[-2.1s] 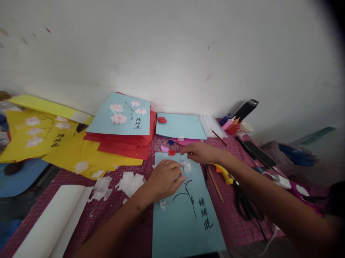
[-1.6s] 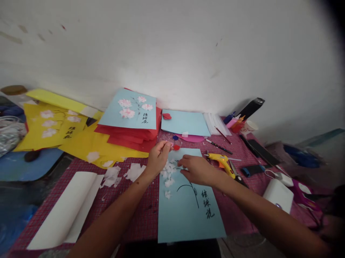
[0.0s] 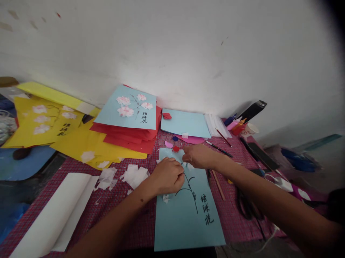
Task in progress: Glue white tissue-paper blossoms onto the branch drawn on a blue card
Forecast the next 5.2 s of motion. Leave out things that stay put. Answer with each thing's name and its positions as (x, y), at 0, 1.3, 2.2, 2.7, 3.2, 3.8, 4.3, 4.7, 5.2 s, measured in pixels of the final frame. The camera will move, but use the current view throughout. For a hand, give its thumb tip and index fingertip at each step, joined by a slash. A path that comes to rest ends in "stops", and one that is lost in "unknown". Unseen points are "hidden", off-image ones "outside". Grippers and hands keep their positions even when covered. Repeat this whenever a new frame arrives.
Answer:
small white tissue-paper petal: hidden hidden hidden (171, 166) (182, 165) (182, 164) (182, 165) (181, 163) (183, 168)
left hand: (182, 176)/(180, 179) (184, 175)/(182, 177) (182, 170)/(182, 172) (169, 147)/(174, 151) (177, 166)/(180, 164) (180, 164)/(182, 164) (181, 165)/(182, 165) (182, 164)/(181, 164) (184, 169)/(183, 168)
right hand: (189, 160)/(190, 163) (192, 166)/(190, 165) (196, 165)/(189, 161) (174, 172)/(171, 167) (185, 162)/(186, 166) (183, 163)/(184, 167) (184, 165)/(183, 165) (184, 162)/(184, 167) (184, 167)/(186, 167)

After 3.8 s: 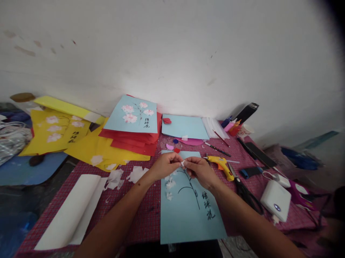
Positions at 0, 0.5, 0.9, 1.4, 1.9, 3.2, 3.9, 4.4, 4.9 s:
left hand: (181, 164)/(183, 164) (182, 164)/(183, 165) (183, 164)/(182, 164) (184, 168)/(184, 167) (186, 165)/(181, 163) (187, 169)/(188, 166) (180, 166)/(180, 168) (184, 168)/(183, 171) (186, 167)/(185, 169)
right hand: (184, 162)/(185, 167) (185, 164)/(184, 165) (184, 162)/(185, 167) (185, 166)/(187, 167) (188, 166)/(182, 163) (189, 167)/(188, 171) (206, 176)/(204, 176) (206, 184)/(202, 184) (206, 186)/(203, 187)

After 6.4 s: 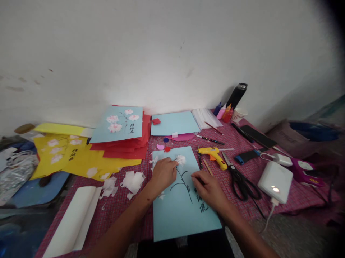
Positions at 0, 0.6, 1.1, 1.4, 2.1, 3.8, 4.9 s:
yellow hot glue gun: (213, 154) (213, 154) (213, 154) (213, 154) (213, 154) hidden (196, 152)
left hand: (174, 168)/(177, 168) (155, 164)/(156, 166) (143, 166)/(144, 163) (162, 156)/(164, 153) (165, 161)/(163, 161) (179, 174)/(180, 175) (176, 173)/(178, 174)

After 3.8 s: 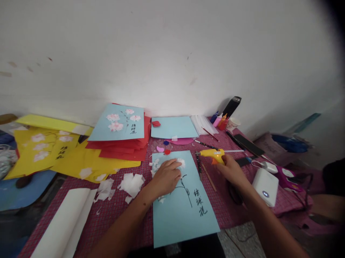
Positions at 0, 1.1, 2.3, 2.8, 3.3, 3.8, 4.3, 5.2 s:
yellow hot glue gun: hidden (197, 156) (194, 156) (203, 153) (211, 155) (209, 157) stops
small white tissue-paper petal: hidden hidden hidden hidden hidden hidden (178, 170) (181, 163)
left hand: (180, 177)/(180, 178) (178, 176)/(179, 178) (178, 177)/(179, 178) (178, 176)/(179, 178) (177, 175)/(179, 176) (176, 169)/(177, 169) (178, 171)/(180, 173) (171, 175)/(176, 175)

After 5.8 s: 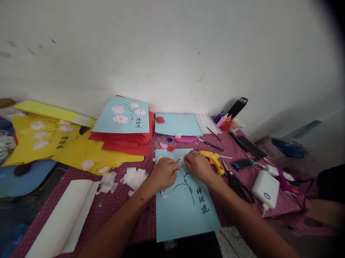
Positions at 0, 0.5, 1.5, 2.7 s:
left hand: (174, 171)/(180, 172) (175, 171)/(180, 172) (173, 169)/(178, 170) (191, 172)/(189, 156)
right hand: (187, 159)/(185, 161) (186, 160)/(186, 162) (216, 191)/(212, 187) (217, 190)/(212, 189)

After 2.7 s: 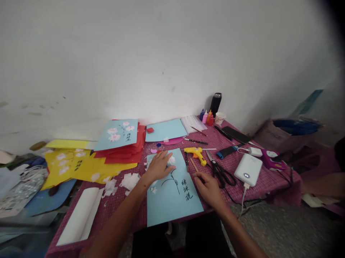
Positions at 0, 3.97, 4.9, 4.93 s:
right hand: (196, 178)/(192, 178) (197, 184)/(192, 183) (188, 162)/(188, 159) (188, 162)/(188, 159)

